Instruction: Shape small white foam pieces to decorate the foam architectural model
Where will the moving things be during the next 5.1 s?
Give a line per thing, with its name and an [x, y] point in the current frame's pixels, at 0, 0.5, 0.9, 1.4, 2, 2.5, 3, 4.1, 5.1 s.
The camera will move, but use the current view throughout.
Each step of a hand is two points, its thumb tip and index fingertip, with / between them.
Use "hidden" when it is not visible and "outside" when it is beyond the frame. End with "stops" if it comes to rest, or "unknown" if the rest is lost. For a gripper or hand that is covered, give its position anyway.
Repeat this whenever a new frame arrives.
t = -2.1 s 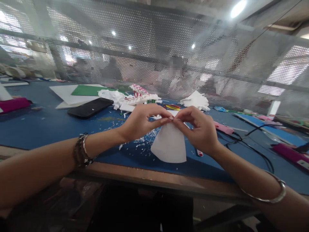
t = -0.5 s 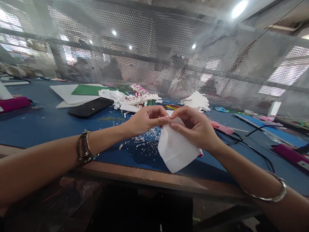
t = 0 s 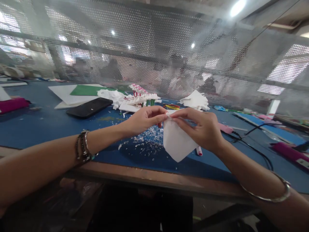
thin white foam piece: [177, 139] [175, 140] [176, 139] [177, 137] [178, 136] [181, 138] [175, 131] [173, 129] [174, 131]
left hand: [168, 118]/[169, 120] [168, 119]/[164, 122] stops

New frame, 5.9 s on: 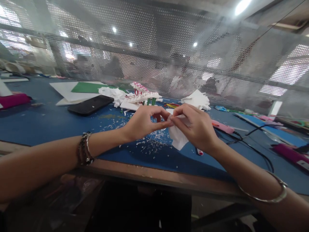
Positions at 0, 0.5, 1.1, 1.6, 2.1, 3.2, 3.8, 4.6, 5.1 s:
thin white foam piece: [178, 135] [174, 131] [172, 134] [170, 134] [172, 134] [173, 141] [172, 134] stops
left hand: [173, 124]/[170, 121] [170, 118]/[173, 119] [171, 116]/[176, 118] [171, 115]/[174, 115] [172, 115]/[172, 114] [172, 118]/[167, 120] [172, 121]/[172, 121] stops

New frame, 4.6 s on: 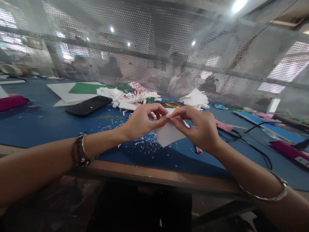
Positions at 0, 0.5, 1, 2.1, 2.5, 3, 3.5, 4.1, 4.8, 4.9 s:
right hand: [172, 119]/[172, 119] [172, 118]/[176, 119] [173, 117]/[176, 119] [173, 118]/[175, 117] [175, 118]/[176, 111] [172, 121]/[169, 118] [172, 120]/[171, 121] [173, 116]/[174, 119] stops

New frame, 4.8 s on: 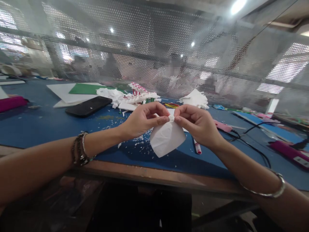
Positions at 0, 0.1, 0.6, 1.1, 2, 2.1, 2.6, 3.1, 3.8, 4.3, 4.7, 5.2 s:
thin white foam piece: [167, 137] [166, 135] [169, 127] [169, 128] [169, 135] [170, 136] [170, 136] [168, 133] [169, 132] [170, 129] [169, 129] [165, 126]
left hand: [173, 120]/[168, 118] [172, 119]/[168, 118] [171, 123]/[175, 118] [171, 120]/[174, 118] [170, 121]/[168, 123] [170, 122]/[168, 123] [170, 122]/[170, 123] [168, 121]/[168, 121] [169, 120]/[172, 118] [168, 119]/[172, 118] [169, 119]/[173, 118] [166, 116]/[170, 115]
right hand: [173, 119]/[176, 121] [173, 118]/[176, 120] [174, 120]/[174, 123] [173, 122]/[176, 123] [173, 123]/[168, 123] [174, 124]/[169, 124] [173, 121]/[172, 124] [173, 123]/[170, 123] [170, 120]/[172, 120] [172, 118]/[174, 120] [173, 120]/[177, 121] [170, 122]/[174, 121]

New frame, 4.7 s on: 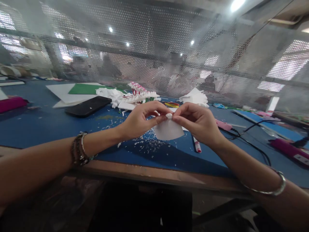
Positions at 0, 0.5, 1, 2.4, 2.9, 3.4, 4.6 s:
thin white foam piece: [168, 128] [164, 125] [168, 126] [164, 113] [165, 114] [163, 115] [161, 112]
pink hot glue gun: [223, 125] [223, 125] [223, 125] [223, 125] [215, 120] hidden [195, 95]
left hand: [168, 118]/[173, 117] [165, 115]/[169, 114] [168, 122]/[173, 117] [163, 119]/[164, 119] [162, 119]/[164, 119] [162, 114]/[160, 114] [160, 111]/[158, 111]
right hand: [172, 119]/[176, 120] [169, 120]/[173, 120] [169, 121]/[175, 119] [213, 120]/[221, 120] [213, 123]/[219, 125] unknown

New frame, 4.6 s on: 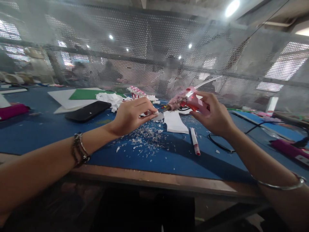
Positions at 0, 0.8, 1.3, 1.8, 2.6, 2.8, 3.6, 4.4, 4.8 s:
thin white foam piece: [158, 116] [159, 118] [159, 117] [161, 121] [168, 132] [169, 131] [169, 121] [167, 115] [172, 123]
pink hot glue gun: [189, 100] [189, 100] [192, 99] [213, 121] [223, 125] stops
left hand: [157, 115]/[155, 115] [158, 115]/[156, 113] [158, 114]/[156, 112] [160, 117]/[157, 115] [169, 123]/[165, 121] [168, 123]/[165, 122] [168, 125]/[170, 122] [167, 126]/[170, 124] [168, 130]/[170, 130]
right hand: [190, 112]/[193, 96] [192, 112]/[193, 98] [194, 110]/[197, 96] [208, 118]/[219, 121] [170, 123]/[181, 127] [171, 122]/[180, 126] [172, 122]/[179, 127] [180, 117]/[182, 123] [168, 134]/[166, 121]

